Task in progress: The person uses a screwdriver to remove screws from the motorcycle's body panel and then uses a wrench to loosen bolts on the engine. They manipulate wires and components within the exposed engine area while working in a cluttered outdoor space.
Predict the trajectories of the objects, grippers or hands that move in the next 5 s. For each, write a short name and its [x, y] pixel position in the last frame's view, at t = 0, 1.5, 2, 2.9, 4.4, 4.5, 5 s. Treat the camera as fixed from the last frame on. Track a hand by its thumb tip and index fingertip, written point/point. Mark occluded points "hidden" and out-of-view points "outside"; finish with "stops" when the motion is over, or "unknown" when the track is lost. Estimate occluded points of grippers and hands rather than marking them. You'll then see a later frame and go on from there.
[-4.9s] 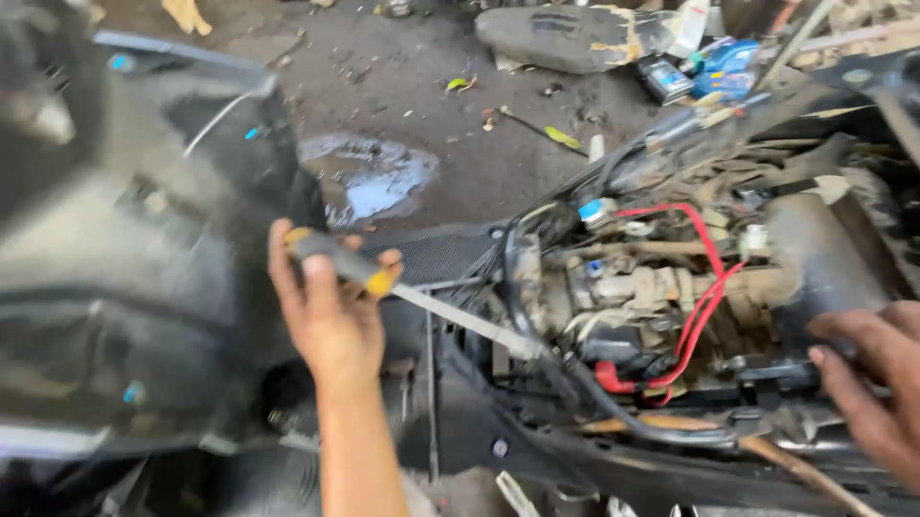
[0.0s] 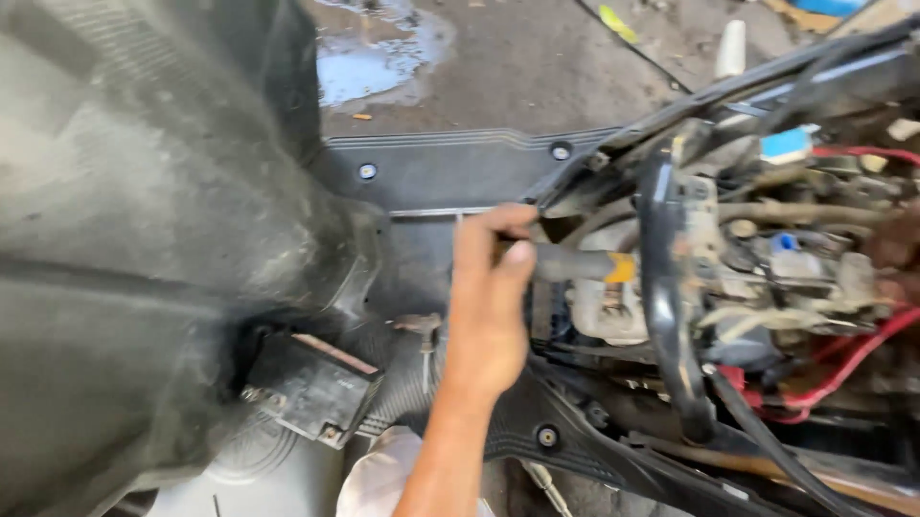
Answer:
gray and yellow screwdriver: [621, 267] [666, 277] [651, 273] [714, 271] [673, 274] [675, 272] [649, 271]
left hand: [523, 251]/[529, 216] [537, 231]/[549, 219] [536, 225]/[543, 207] [556, 263]/[557, 194] [542, 262]/[544, 191] [549, 247]/[538, 185] [556, 243]/[537, 188]
right hand: [869, 286]/[899, 274] [816, 295]/[790, 261] outside/[873, 233] outside/[852, 237] [873, 324]/[865, 245] [859, 330]/[869, 251] [863, 316]/[855, 229]

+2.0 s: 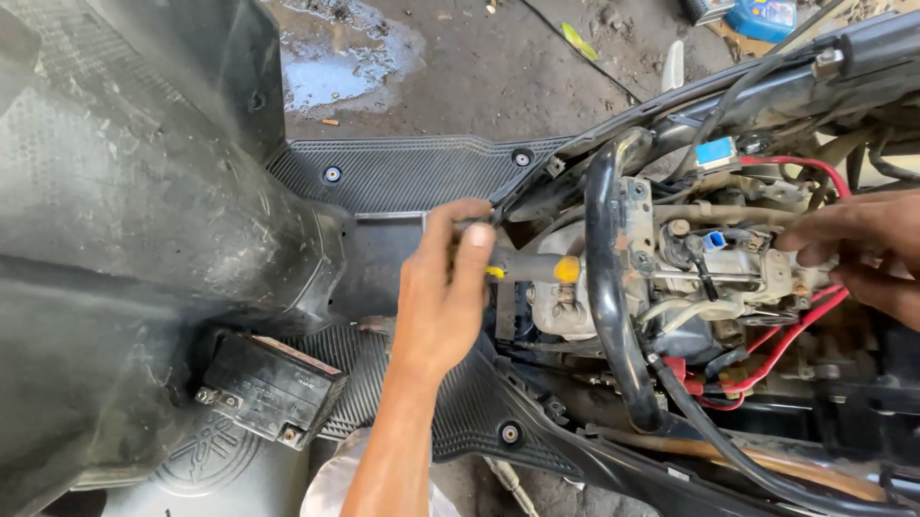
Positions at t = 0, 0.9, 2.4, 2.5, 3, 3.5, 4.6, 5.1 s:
gray and yellow screwdriver: [569, 269] [579, 258] [577, 261] [575, 257] [570, 259] [562, 268] [561, 276] [432, 256]
small metal bracket: [776, 273] [765, 276] [776, 277] [777, 276] [777, 270] [788, 270] [807, 303] [780, 302]
left hand: [482, 229]/[491, 213] [495, 262]/[497, 200] [486, 263]/[489, 198] [489, 249]/[482, 192] [498, 246]/[483, 196] [480, 226]/[503, 230] [496, 248]/[507, 242] [350, 236]/[361, 231]
right hand: [842, 268]/[785, 239] [834, 276]/[767, 242] [786, 319]/[778, 250] [775, 325]/[781, 255] [779, 313]/[770, 235] [792, 312]/[781, 231] [804, 342]/[794, 303] [758, 308]/[791, 267]

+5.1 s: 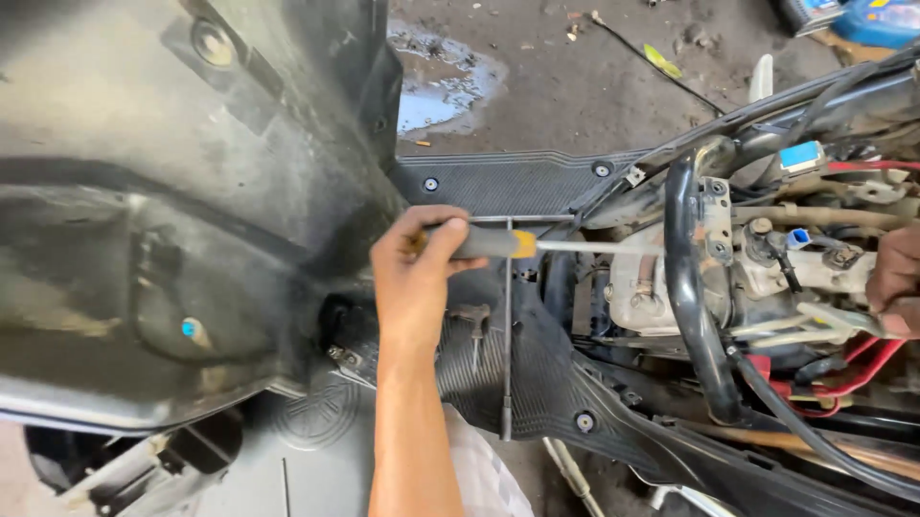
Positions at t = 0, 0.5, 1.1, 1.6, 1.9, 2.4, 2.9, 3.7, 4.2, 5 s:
gray and yellow screwdriver: [526, 244] [442, 257] [469, 321] [448, 332] stops
left hand: [462, 223]/[470, 220] [427, 280]/[428, 272] [482, 374]/[486, 353] [533, 451]/[508, 399] [521, 499]/[490, 490] [495, 425]/[472, 414] [506, 408]/[491, 402] [592, 417]/[576, 367] [594, 415]/[576, 362] [596, 400]/[578, 347]
right hand: [871, 326]/[913, 282] [838, 307]/[849, 322] [811, 258]/[819, 247] [526, 346]/[514, 357] [458, 302]/[454, 301] [460, 343]/[477, 313] [812, 425]/[754, 341] outside outside outside

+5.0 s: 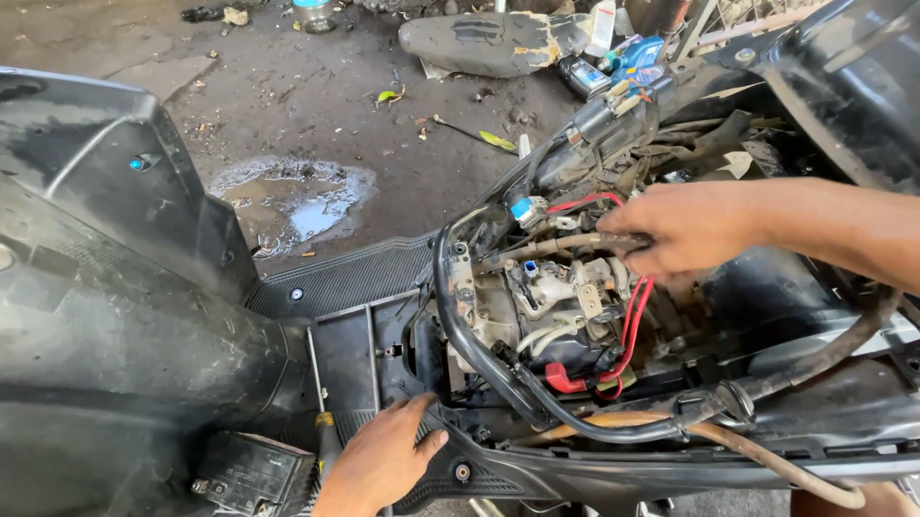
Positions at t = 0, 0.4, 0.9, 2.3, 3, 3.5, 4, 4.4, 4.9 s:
red battery cable: [643, 287] [643, 287] [643, 287] [643, 287] [656, 274] [660, 277] [660, 285] [664, 284] [656, 281]
left hand: [446, 434]/[432, 393] [572, 283]/[560, 245] [636, 278]/[617, 233] [489, 444]/[496, 466] [484, 450]/[482, 464] [542, 475]/[496, 510] [548, 472]/[489, 505] [547, 473]/[484, 504] [531, 475]/[480, 491]
right hand: [631, 264]/[647, 264] [644, 275]/[658, 250] [645, 272]/[656, 261] [633, 257]/[632, 252] [678, 246]/[638, 260] [677, 257]/[628, 257] [686, 265]/[611, 252] [648, 270]/[644, 257] [613, 234]/[652, 219]

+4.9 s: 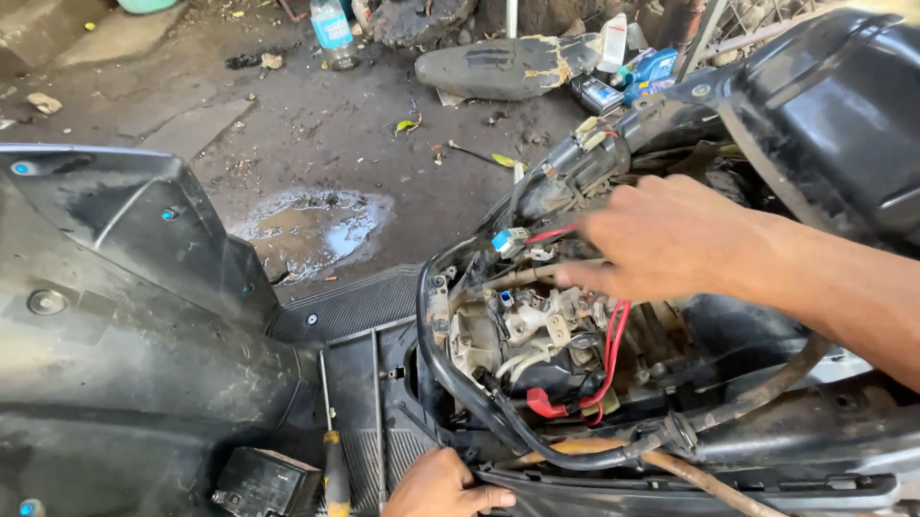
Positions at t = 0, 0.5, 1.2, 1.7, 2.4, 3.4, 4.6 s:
left hand: [514, 496]/[464, 510] [515, 498]/[453, 511] [522, 496]/outside [523, 501]/outside [523, 503]/[448, 503] [523, 501]/[449, 506] [520, 503]/[445, 494]
right hand: [564, 267]/[607, 251] [573, 289]/[566, 237] [628, 284]/[590, 282] [594, 290]/[590, 258] [608, 299]/[588, 275] [627, 299]/[618, 293] [627, 273]/[600, 261]

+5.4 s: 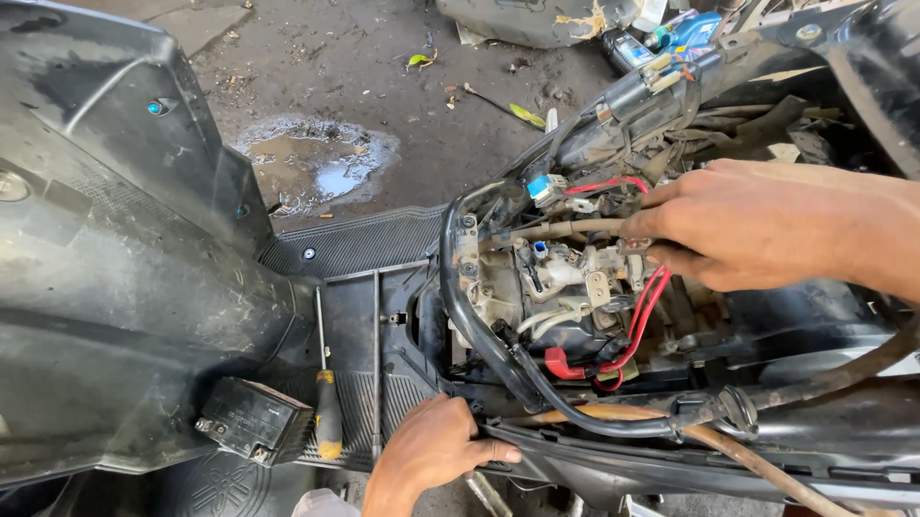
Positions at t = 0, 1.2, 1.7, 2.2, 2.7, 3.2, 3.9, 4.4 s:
red battery cable: [663, 274] [666, 269] [655, 288] [653, 287] [653, 274] [643, 268] stops
left hand: [519, 459]/[451, 452] [519, 458]/[453, 459] [521, 460]/[446, 445] [520, 458]/[448, 454] [517, 461]/[443, 448] [404, 440]/[464, 332] [347, 360]/[340, 335] [371, 324]/[347, 298]
right hand: [659, 254]/[623, 236] [688, 249]/[627, 246] [664, 267]/[636, 267] [699, 261]/[640, 263] [704, 234]/[684, 242] [550, 394]/[525, 419] [662, 284]/[638, 235] [653, 267]/[686, 256]

